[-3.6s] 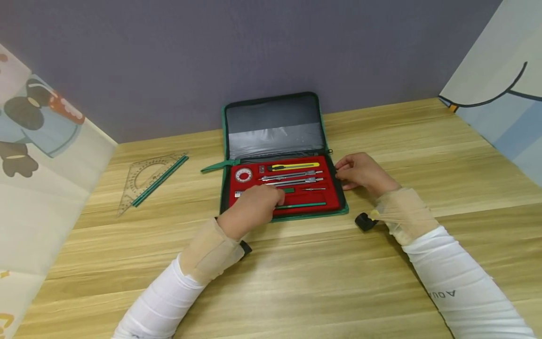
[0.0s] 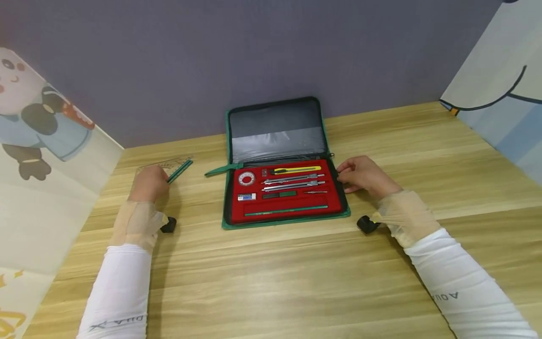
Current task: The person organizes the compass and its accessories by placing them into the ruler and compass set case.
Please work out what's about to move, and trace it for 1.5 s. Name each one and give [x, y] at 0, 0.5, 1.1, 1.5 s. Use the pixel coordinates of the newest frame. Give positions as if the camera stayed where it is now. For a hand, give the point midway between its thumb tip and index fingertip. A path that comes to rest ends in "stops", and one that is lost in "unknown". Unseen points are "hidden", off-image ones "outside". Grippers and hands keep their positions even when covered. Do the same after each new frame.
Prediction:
green pencil: [170, 181] [169, 183] [198, 170] [227, 176]
left hand: [159, 189] [160, 190] [195, 170] [223, 174]

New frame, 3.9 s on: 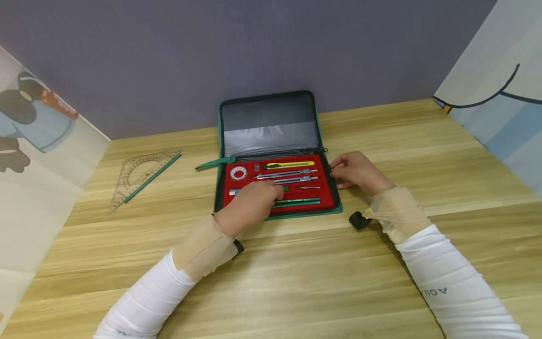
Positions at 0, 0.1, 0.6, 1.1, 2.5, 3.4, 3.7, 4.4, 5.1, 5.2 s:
green pencil: [152, 178] [152, 178] [152, 178] [152, 178] [152, 178] [160, 177] [161, 178] [189, 172] [242, 181] [249, 184]
left hand: [280, 202] [280, 202] [279, 203] [275, 202] [169, 175] [154, 180] [156, 180] [187, 171] [240, 179] [248, 183]

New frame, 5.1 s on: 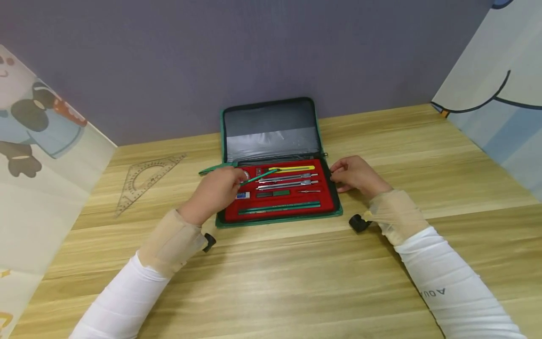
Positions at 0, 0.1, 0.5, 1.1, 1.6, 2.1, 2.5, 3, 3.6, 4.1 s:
green pencil: [244, 184] [251, 187] [270, 198] [278, 202] stops
left hand: [242, 182] [250, 186] [270, 198] [280, 202] [283, 203] [283, 204] [282, 203] [281, 205] [274, 203] [248, 195]

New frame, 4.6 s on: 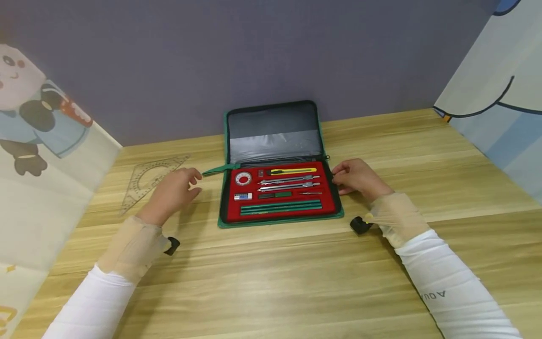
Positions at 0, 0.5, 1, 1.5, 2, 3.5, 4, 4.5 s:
left hand: [200, 185] [148, 175] [132, 183] [132, 188] [134, 188] [137, 177] stops
right hand: [336, 178] [336, 177] [335, 177] [336, 177] [336, 177] [336, 177] [337, 175] [337, 146]

